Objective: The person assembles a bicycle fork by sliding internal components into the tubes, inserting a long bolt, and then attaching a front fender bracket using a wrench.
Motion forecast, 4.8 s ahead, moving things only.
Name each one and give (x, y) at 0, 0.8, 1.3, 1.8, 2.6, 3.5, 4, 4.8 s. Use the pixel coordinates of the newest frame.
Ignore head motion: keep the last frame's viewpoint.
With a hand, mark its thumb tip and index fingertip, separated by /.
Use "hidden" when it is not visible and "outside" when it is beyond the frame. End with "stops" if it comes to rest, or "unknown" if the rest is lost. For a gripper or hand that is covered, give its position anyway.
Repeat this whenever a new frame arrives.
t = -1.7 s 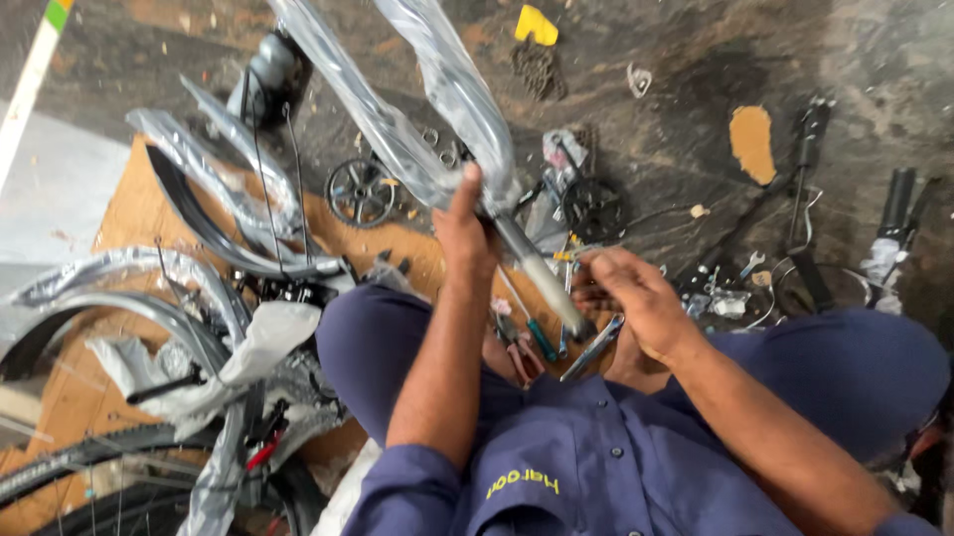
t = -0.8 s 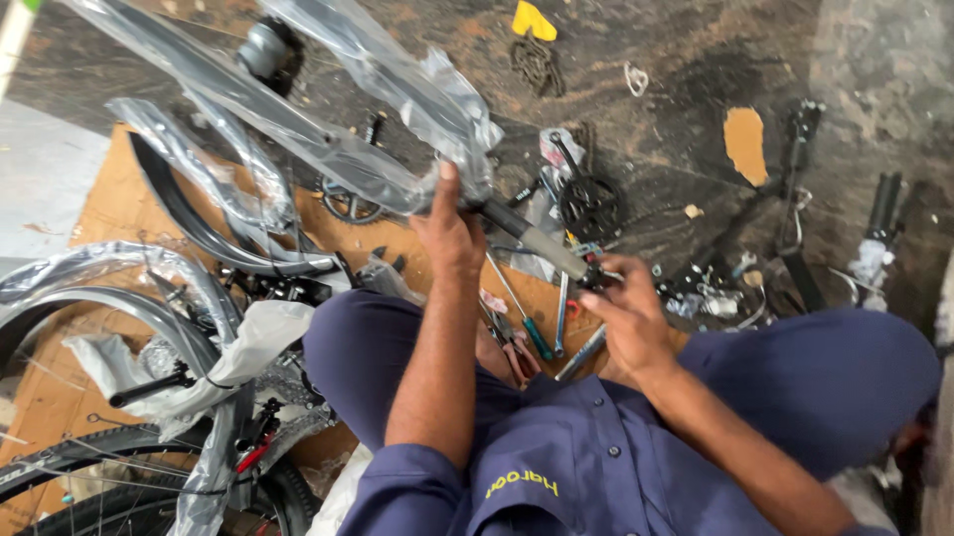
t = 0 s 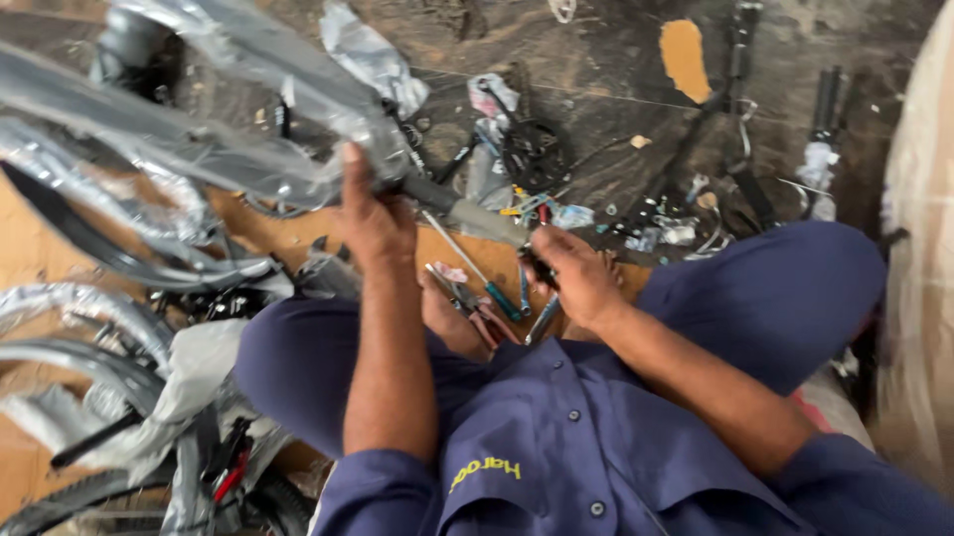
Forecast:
plastic-wrapped grey bicycle fork: (306, 149) (318, 148) (321, 146) (328, 149) (316, 142) (324, 158) (347, 159) (383, 162)
black headset ring nut: (534, 259) (536, 255) (530, 254) (541, 254) hidden (530, 263) (596, 210) (592, 206)
left hand: (348, 154)/(343, 138) (352, 155)/(358, 141) (354, 156)/(348, 147) (362, 156)/(344, 142) (365, 159)/(336, 145) (365, 166)/(353, 157) (372, 162)/(347, 154) (390, 173)/(404, 164)
right hand: (537, 231)/(523, 246) (544, 255)/(532, 240) (545, 246)/(532, 236) (527, 275)/(540, 236) (525, 267)/(529, 240) (518, 261)/(507, 259) (577, 213)/(582, 210) (495, 247)/(496, 182)

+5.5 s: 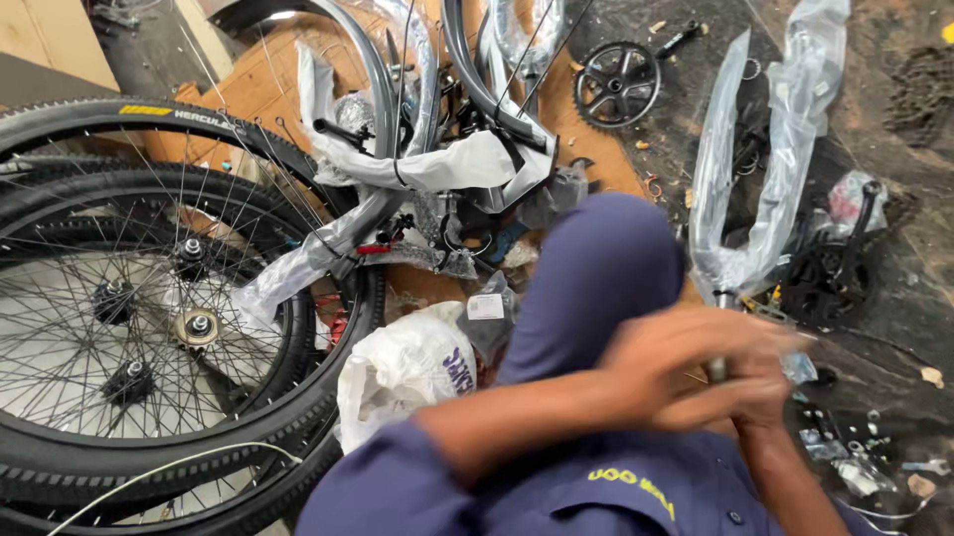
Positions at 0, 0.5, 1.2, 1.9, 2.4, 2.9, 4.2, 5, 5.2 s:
plastic-wrapped grey bicycle fork: (745, 223) (730, 243) (807, 215) stops
black brake caliper with long bolt: hidden (447, 215) (466, 246) (820, 301) (826, 321) (819, 315) (770, 260) (782, 260) (773, 261)
left hand: (735, 381)/(746, 348) (457, 264)/(461, 242) (483, 265)/(468, 251) (818, 251)/(778, 275) (775, 228)/(798, 190) (765, 235)/(746, 228) (786, 275)/(777, 241) (801, 257)/(788, 246) (788, 265)/(785, 243)
right hand: (717, 348)/(728, 327) (692, 362)/(690, 335) (750, 335)/(773, 312) (799, 316)/(789, 317) (817, 320)/(795, 312) (809, 311)/(784, 319) (785, 306)/(774, 310) (789, 316)/(794, 314) (794, 308)/(774, 306)

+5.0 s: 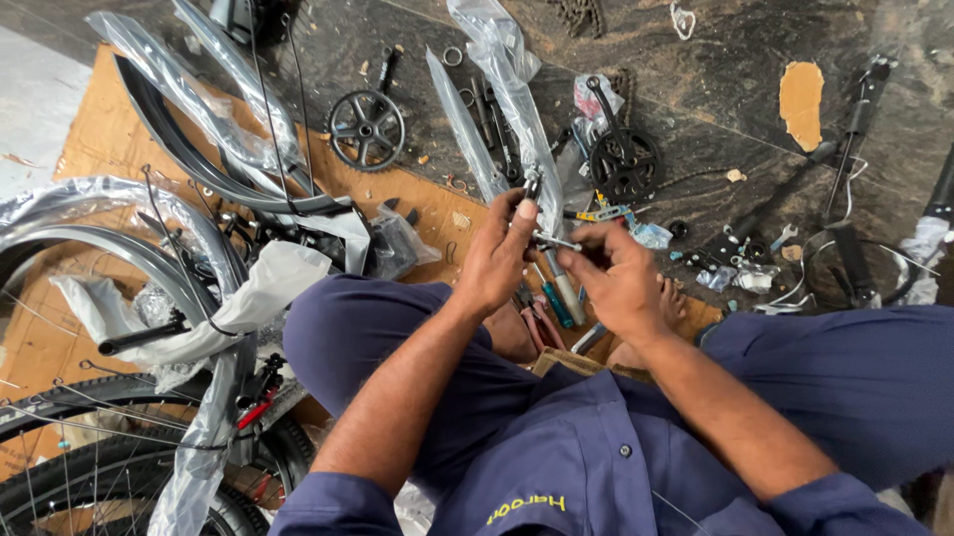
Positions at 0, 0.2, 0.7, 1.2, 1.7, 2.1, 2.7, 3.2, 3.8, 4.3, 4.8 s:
small nut and washers: hidden hidden (562, 237) (566, 240) (560, 242) (571, 243) (574, 246) (593, 252) (601, 248) (585, 244) (600, 260)
left hand: (531, 207)/(531, 196) (533, 215)/(529, 193) (535, 243)/(524, 193) (542, 248)/(522, 192) (542, 249)/(529, 192) (538, 247)/(524, 192) (540, 248)/(524, 191) (540, 242)/(526, 192) (538, 238)/(525, 195) (534, 236)/(527, 198) (549, 249)/(535, 201)
right hand: (566, 252)/(574, 242) (574, 235)/(565, 242) (588, 236)/(579, 233) (577, 253)/(582, 237) (563, 250)/(562, 234) (574, 253)/(576, 236) (575, 250)/(573, 236) (569, 257)/(570, 236) (578, 254)/(576, 238) (590, 244)/(591, 232) (564, 261)/(564, 241)

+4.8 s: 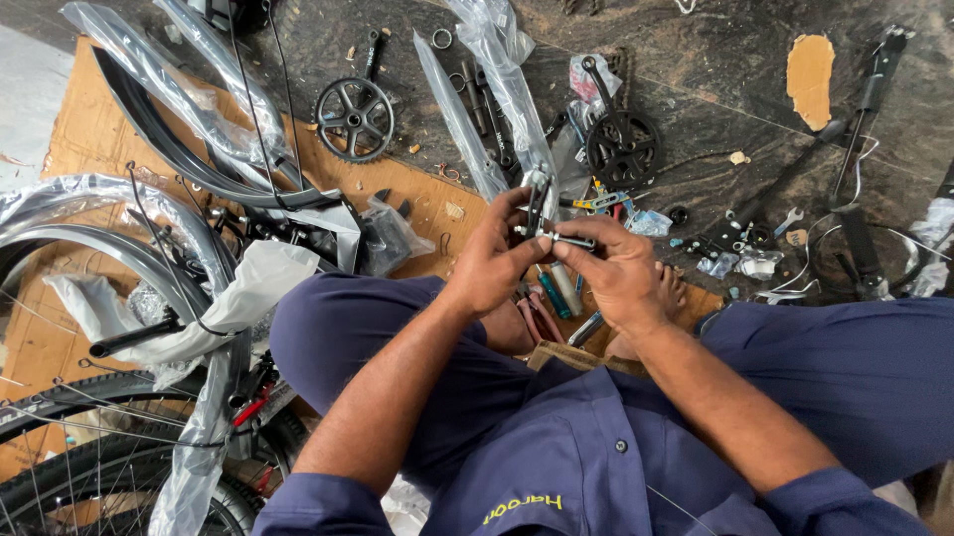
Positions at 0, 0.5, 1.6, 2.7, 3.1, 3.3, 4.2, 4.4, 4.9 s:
small nut and washers: (596, 249) (598, 252) (599, 255) (596, 255) (594, 254) (588, 250) (589, 246) (589, 246) (568, 243)
left hand: (543, 239)/(528, 190) (543, 250)/(539, 196) (540, 247)/(543, 204) (543, 247)/(535, 207) (541, 253)/(538, 208) (546, 249)/(534, 203) (549, 253)/(529, 194) (539, 245)/(512, 189) (551, 261)/(536, 198)
right hand: (558, 251)/(558, 230) (555, 252)/(567, 232) (552, 257)/(561, 238) (550, 259)/(562, 237) (548, 260)/(562, 239) (553, 258)/(560, 229) (579, 239)/(578, 231) (597, 232)/(579, 228) (564, 246)/(562, 231)

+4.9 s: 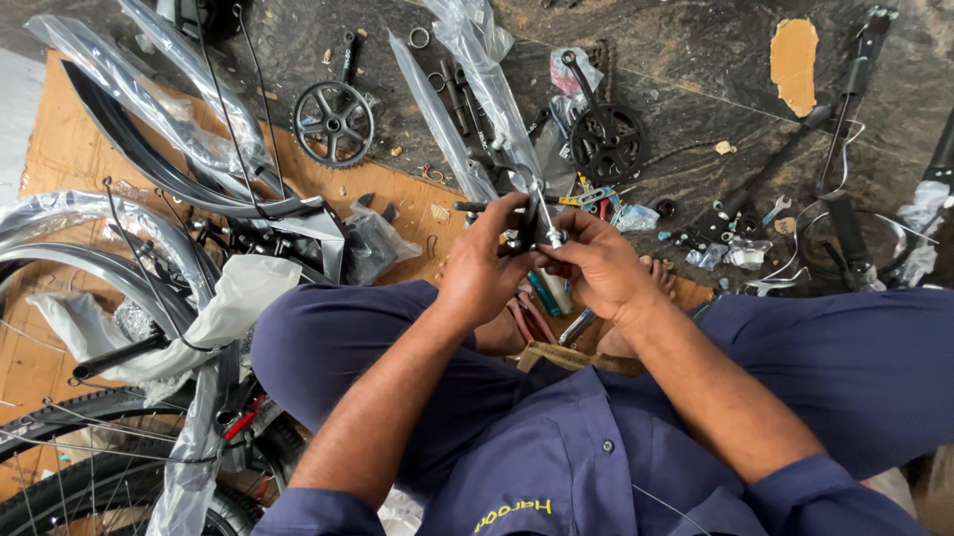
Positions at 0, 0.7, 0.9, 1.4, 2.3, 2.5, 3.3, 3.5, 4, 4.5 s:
black brake caliper with long bolt: (525, 217) (475, 197) (476, 200) (478, 202) (495, 207) (500, 210) (497, 207) (497, 208) stops
small nut and washers: (556, 238) (571, 244) (571, 252) (569, 247) (578, 229) (574, 225) (577, 234) (575, 234) stops
left hand: (539, 257)/(520, 195) (501, 219)/(463, 174) (502, 219)/(466, 172) (503, 220)/(468, 174) (517, 231)/(489, 181) (520, 237)/(494, 184) (516, 226)/(500, 190) (519, 234)/(493, 189) (521, 235)/(496, 191) (527, 238)/(498, 189)
right hand: (552, 242)/(550, 226) (582, 245)/(556, 225) (583, 234)/(554, 222) (575, 251)/(550, 228) (591, 228)/(570, 221) (584, 228)/(584, 219) (592, 240)/(567, 210) (590, 238)/(568, 219) (584, 230)/(574, 221) (571, 238)/(574, 225)

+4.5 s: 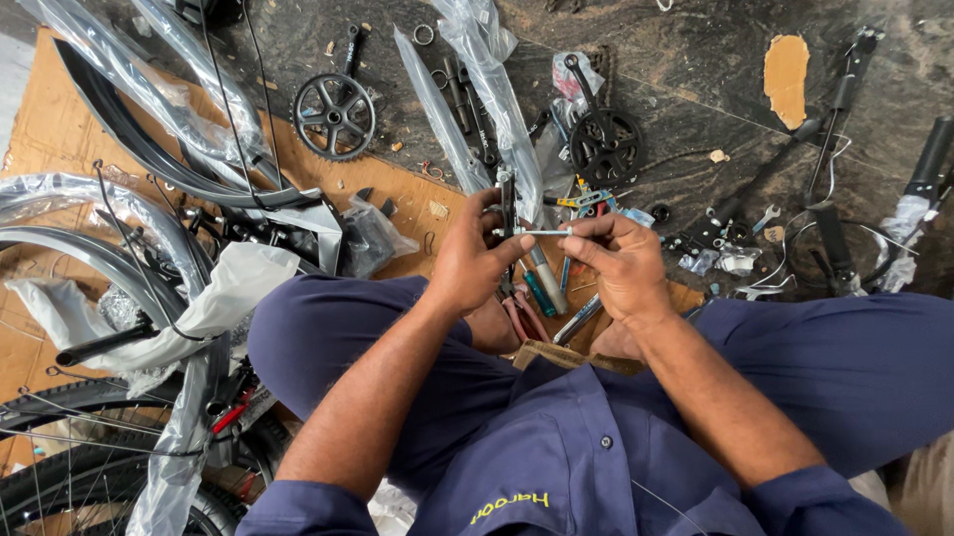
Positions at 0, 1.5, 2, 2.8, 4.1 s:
plastic-wrapped grey bicycle fork: (490, 149) (549, 152) (563, 188) (607, 238) (606, 231)
black brake caliper with long bolt: (507, 213) (429, 177) (406, 187) (503, 224) (543, 215)
left hand: (531, 239)/(503, 189) (461, 188)/(418, 156) (431, 208)/(396, 157) (533, 248)/(491, 191) (574, 251)/(531, 202)
right hand: (573, 241)/(577, 228) (675, 257)/(710, 236) (736, 87)/(746, 70) (596, 255)/(652, 207) (608, 263)/(644, 202)

